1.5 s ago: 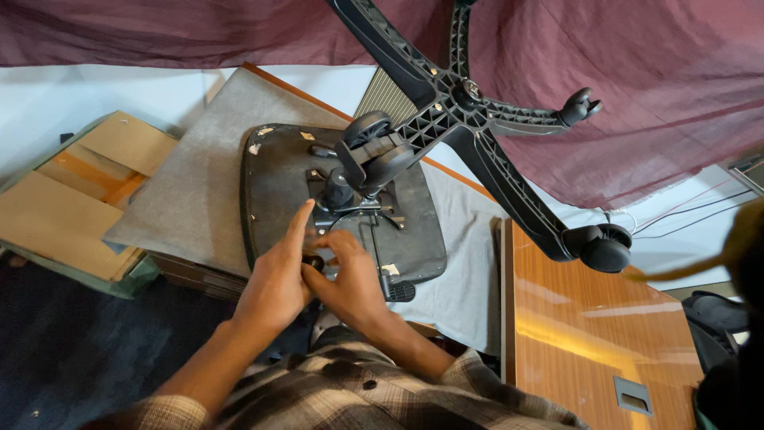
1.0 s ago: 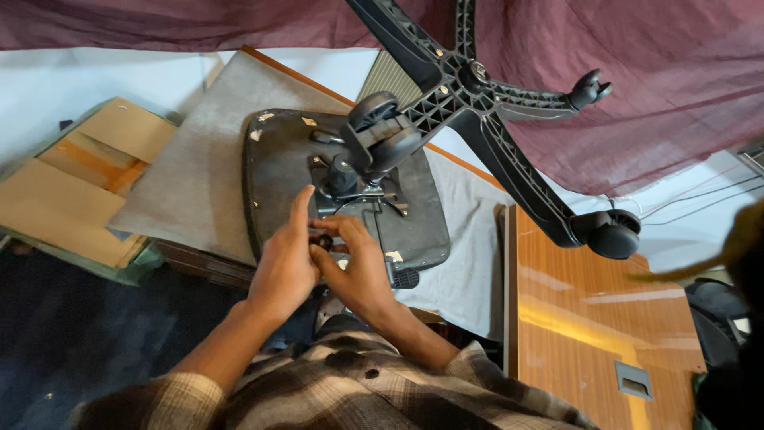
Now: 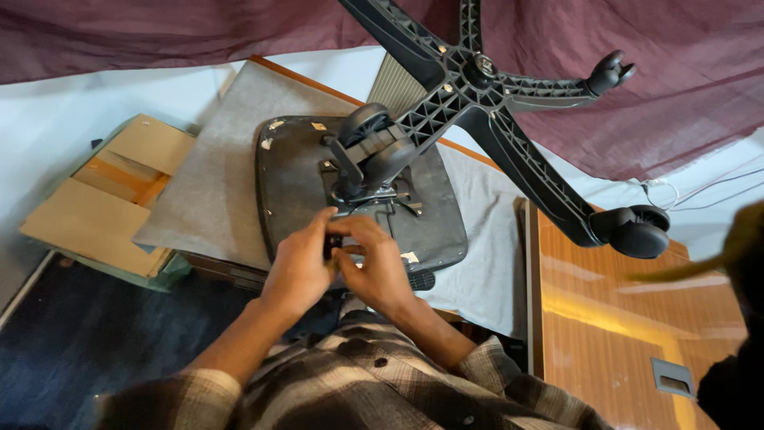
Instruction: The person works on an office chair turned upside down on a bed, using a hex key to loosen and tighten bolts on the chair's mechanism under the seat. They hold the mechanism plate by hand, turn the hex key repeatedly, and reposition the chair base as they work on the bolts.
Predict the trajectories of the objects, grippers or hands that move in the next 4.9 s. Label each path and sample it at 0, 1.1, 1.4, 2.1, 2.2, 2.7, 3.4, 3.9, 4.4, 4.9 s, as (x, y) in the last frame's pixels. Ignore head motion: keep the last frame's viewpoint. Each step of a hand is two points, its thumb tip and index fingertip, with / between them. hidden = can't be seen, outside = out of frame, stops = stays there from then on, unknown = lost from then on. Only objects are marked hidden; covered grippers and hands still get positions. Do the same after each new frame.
black-handled hex key driver: (333, 242) (329, 256) (325, 254) (326, 253) (325, 255) (328, 254) (340, 248) (338, 246) (329, 250) (339, 258)
left hand: (331, 255)/(331, 210) (330, 270)/(340, 238) (332, 268)/(335, 239) (321, 263)/(329, 224) (324, 264)/(332, 228) (323, 266)/(321, 211) (333, 257)/(333, 223) (329, 257)/(333, 211) (328, 266)/(333, 221) (333, 271)/(346, 231)
right hand: (334, 253)/(329, 232) (327, 262)/(326, 247) (321, 258)/(329, 245) (320, 262)/(322, 245) (320, 259)/(320, 244) (326, 262)/(323, 242) (330, 255)/(337, 235) (329, 254)/(335, 235) (324, 262)/(325, 242) (334, 269)/(338, 251)

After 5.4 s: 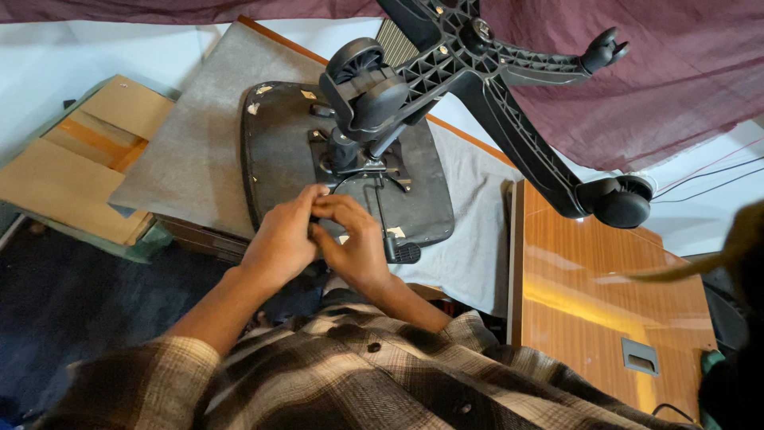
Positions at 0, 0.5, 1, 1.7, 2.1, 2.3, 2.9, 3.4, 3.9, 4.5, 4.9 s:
black-handled hex key driver: (315, 221) (322, 227) (326, 235) (315, 229) (321, 222) (322, 220) (324, 214) (317, 216) (310, 219) (318, 221) (320, 225)
left hand: (311, 231)/(324, 194) (316, 234)/(329, 195) (319, 247)/(329, 209) (309, 245)/(317, 193) (317, 237)/(319, 176) (316, 231)/(324, 195) (311, 231)/(318, 180) (313, 227)/(325, 185) (309, 231)/(317, 172) (312, 234)/(333, 191) (319, 236)/(332, 203)

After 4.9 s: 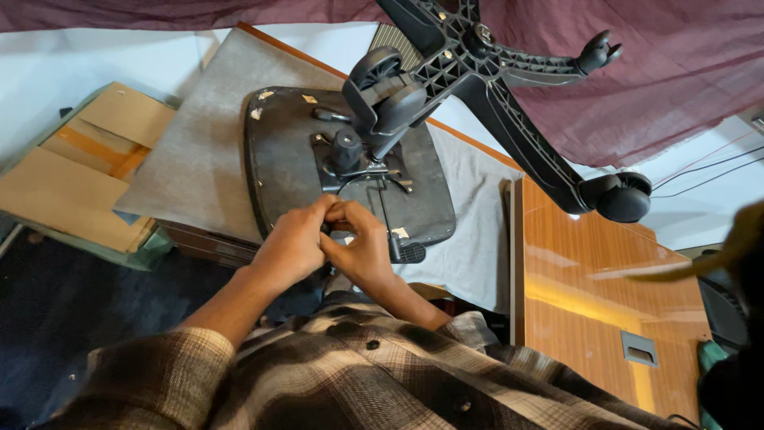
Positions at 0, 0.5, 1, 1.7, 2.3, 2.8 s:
left hand: (326, 237)/(337, 205) (316, 227)/(322, 176) (317, 229)/(328, 198) (320, 233)/(329, 192) (316, 240)/(320, 183) (322, 239)/(324, 184)

